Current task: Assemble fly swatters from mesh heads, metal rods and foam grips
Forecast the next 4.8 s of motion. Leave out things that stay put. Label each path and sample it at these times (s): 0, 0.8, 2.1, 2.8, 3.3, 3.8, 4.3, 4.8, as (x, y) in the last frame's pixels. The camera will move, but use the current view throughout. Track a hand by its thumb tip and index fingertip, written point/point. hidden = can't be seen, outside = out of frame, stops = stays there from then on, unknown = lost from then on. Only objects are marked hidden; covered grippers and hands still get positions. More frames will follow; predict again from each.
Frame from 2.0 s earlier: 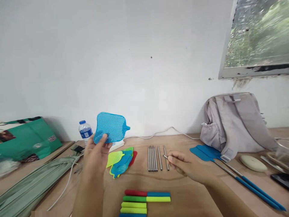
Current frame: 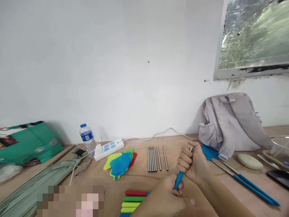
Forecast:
metal rod: (187, 158) (199, 154) (162, 159) stops
blue foam grip: (178, 181) (141, 216) (163, 209) (162, 205) stops
blue mesh swatter head: (205, 154) (205, 154) (205, 154) (205, 154) (205, 154) (205, 154) (200, 153) (188, 147)
metal rod: (223, 168) (223, 168) (223, 168) (223, 168) (223, 168) (223, 168) (221, 169) (215, 165)
blue foam grip: (253, 190) (253, 190) (253, 190) (253, 190) (253, 190) (253, 190) (244, 185) (238, 180)
left hand: (195, 208)/(181, 191) outside/(151, 216) outside/(173, 212) outside/(172, 216) outside outside outside (169, 214)/(177, 207)
right hand: (188, 141)/(193, 158) (219, 133)/(217, 147) (160, 155)/(158, 146) (162, 162)/(159, 158) (164, 161)/(161, 159) (221, 186)/(217, 182) (238, 182)/(237, 179) (229, 180)/(226, 174)

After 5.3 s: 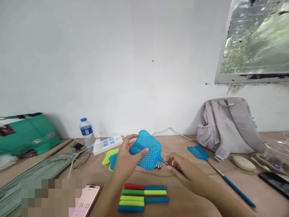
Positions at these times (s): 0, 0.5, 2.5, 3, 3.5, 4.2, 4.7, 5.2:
blue mesh swatter head: (146, 150) (140, 149) (121, 160) stops
metal rod: (174, 168) (165, 162) (176, 182) outside outside (211, 210) (182, 169) (163, 163)
blue foam grip: hidden hidden (169, 203) outside hidden outside (162, 205) (164, 208)
left hand: (149, 148)/(138, 136) (139, 147)/(132, 137) unknown
right hand: (170, 167)/(169, 167) (158, 161)/(154, 161) (166, 172)/(173, 176) outside unknown

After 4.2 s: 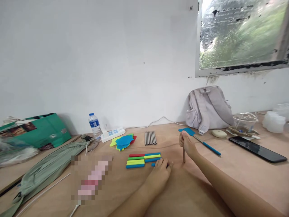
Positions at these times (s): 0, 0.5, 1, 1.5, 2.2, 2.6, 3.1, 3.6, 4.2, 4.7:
metal rod: (184, 149) (171, 140) (157, 139) stops
blue foam grip: (159, 165) (156, 160) (157, 161) (156, 162) stops
left hand: (165, 170)/(174, 163) (161, 164)/(167, 162) (152, 161)/(155, 157) (135, 154)/(134, 154) (138, 157)/(136, 156) (138, 157)/(136, 156) (139, 157)/(137, 157) (138, 157)/(136, 157) (136, 154)/(133, 153) (137, 152)/(135, 146)
right hand: (181, 132)/(182, 138) (170, 145)/(169, 136) (160, 139)/(158, 135) (167, 163)/(163, 161) (164, 163)/(159, 162) (163, 162)/(158, 159) (163, 160)/(158, 159) (163, 160)/(157, 159) (170, 153)/(166, 153) (203, 140)/(202, 141)

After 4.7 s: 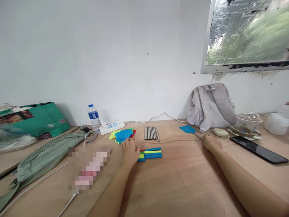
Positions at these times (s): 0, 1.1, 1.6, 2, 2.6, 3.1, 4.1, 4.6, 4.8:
blue mesh swatter head: (187, 129) (150, 143) (152, 145) (143, 135) (122, 136) stops
metal rod: (199, 136) (175, 151) (177, 149) (178, 144) (184, 142) (188, 137) (187, 158) (196, 137) (191, 144)
blue foam grip: hidden (194, 156) (195, 151) (197, 146) (203, 148) (198, 158) (183, 191) (170, 207) (159, 170)
left hand: (137, 146)/(134, 140) (148, 143)/(146, 140) (146, 146)/(146, 146) (137, 140)/(134, 139) (121, 139)/(119, 137) (126, 137)/(125, 133) (194, 210)/(182, 191) outside/(166, 212) (159, 180)/(163, 177)
right hand: (204, 138)/(203, 139) (165, 149)/(161, 147) (168, 148)/(163, 147) (171, 145)/(167, 144) (175, 140)/(173, 140) (178, 135)/(181, 136) (178, 149)/(188, 151) (197, 123)/(206, 128) (188, 131)/(192, 131)

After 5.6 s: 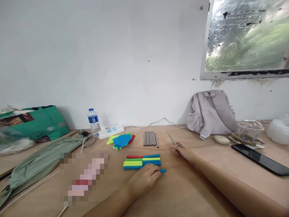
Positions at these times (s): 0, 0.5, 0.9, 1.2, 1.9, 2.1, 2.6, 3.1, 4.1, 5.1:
metal rod: (173, 140) (160, 138) stops
blue foam grip: (158, 172) (157, 166) (156, 167) (154, 168) (153, 167) (151, 168) (148, 168) (148, 167) (150, 167) (151, 167)
left hand: (158, 175)/(163, 179) (157, 167)/(159, 173) (153, 169)/(153, 163) (149, 170)/(144, 157) (149, 172)/(140, 156) (149, 172)/(140, 156) (148, 170)/(140, 157) (147, 168)/(139, 156) (146, 171)/(142, 157) (145, 169)/(141, 157)
right hand: (173, 147)/(174, 145) (162, 144)/(161, 141) (166, 150)/(166, 151) (166, 171)/(160, 169) (158, 170)/(153, 162) (152, 169)/(153, 154) (151, 161)/(151, 155) (150, 162)/(150, 155) (156, 169)/(152, 165) (155, 168)/(151, 164)

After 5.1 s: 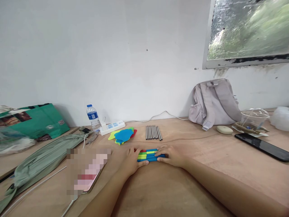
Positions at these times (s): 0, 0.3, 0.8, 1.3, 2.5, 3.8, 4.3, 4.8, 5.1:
metal rod: (160, 133) (160, 133) (160, 133) (160, 133) (160, 133) (161, 133) (170, 137) (185, 142) (187, 149)
left hand: (148, 162)/(144, 150) (148, 161)/(144, 150) (149, 163)/(144, 150) (149, 167)/(145, 149) (143, 163)/(146, 152) (154, 163)/(156, 159) (155, 159)/(157, 156) stops
right hand: (158, 160)/(154, 157) (159, 160)/(154, 156) (159, 160)/(154, 156) (159, 157)/(153, 155) (159, 160)/(153, 153) (163, 139)/(163, 140) (173, 135)/(172, 138) (175, 149)/(176, 148) (177, 151)/(174, 151)

